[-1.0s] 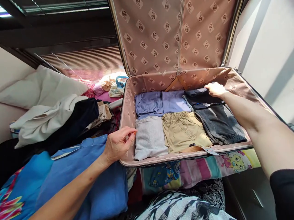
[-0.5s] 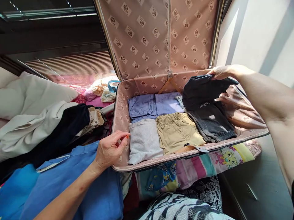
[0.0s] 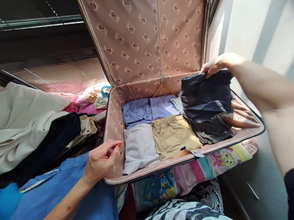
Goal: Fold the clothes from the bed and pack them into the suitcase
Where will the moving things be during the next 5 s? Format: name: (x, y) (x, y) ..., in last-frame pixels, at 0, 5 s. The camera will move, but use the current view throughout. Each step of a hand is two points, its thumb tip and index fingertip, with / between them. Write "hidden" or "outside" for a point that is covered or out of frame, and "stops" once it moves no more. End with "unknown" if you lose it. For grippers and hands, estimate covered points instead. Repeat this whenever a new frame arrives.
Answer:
dark gray garment with white lettering: (207, 101) (174, 109)
right hand: (203, 78)/(202, 81) outside

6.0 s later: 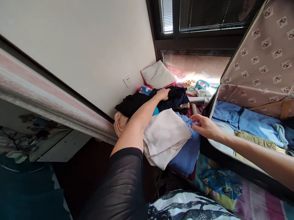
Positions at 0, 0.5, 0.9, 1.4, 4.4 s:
black folded garment: (154, 98) (159, 87) (164, 91) (142, 74) (167, 128)
navy blue shorts: (178, 98) (178, 98) (178, 98) (178, 98) outside
left hand: (167, 99)/(170, 90) (159, 85)/(159, 84) (162, 86)/(163, 83) (140, 83)/(140, 73) outside
right hand: (191, 127)/(189, 120) (188, 114)/(188, 110) (174, 81)/(173, 88) (149, 69)/(149, 62) outside

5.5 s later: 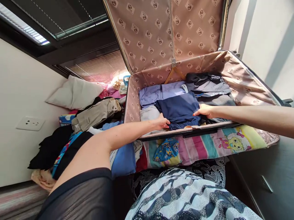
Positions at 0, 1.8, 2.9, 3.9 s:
left hand: (172, 125)/(169, 114) (109, 120)/(103, 108) (105, 123)/(103, 107) (104, 118)/(105, 106)
right hand: (194, 116)/(194, 113) (174, 117)/(171, 115) (176, 117)/(173, 117) (174, 119)/(173, 116)

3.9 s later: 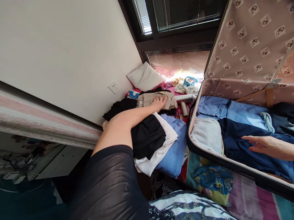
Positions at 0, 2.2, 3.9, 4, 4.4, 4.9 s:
tan shorts with ribbed waistband: (161, 103) outside outside outside hidden outside
cream folded garment: hidden outside outside outside outside (291, 146)
beige folded trousers: (156, 100) hidden outside outside outside (273, 132)
right hand: (246, 148)/(239, 142) outside unknown

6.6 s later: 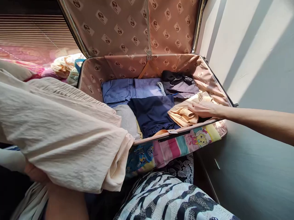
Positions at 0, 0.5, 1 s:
tan shorts with ribbed waistband: (191, 110) (192, 111) (182, 130)
right hand: (194, 114)/(191, 113) (185, 115)/(191, 112) (129, 116)/(139, 102)

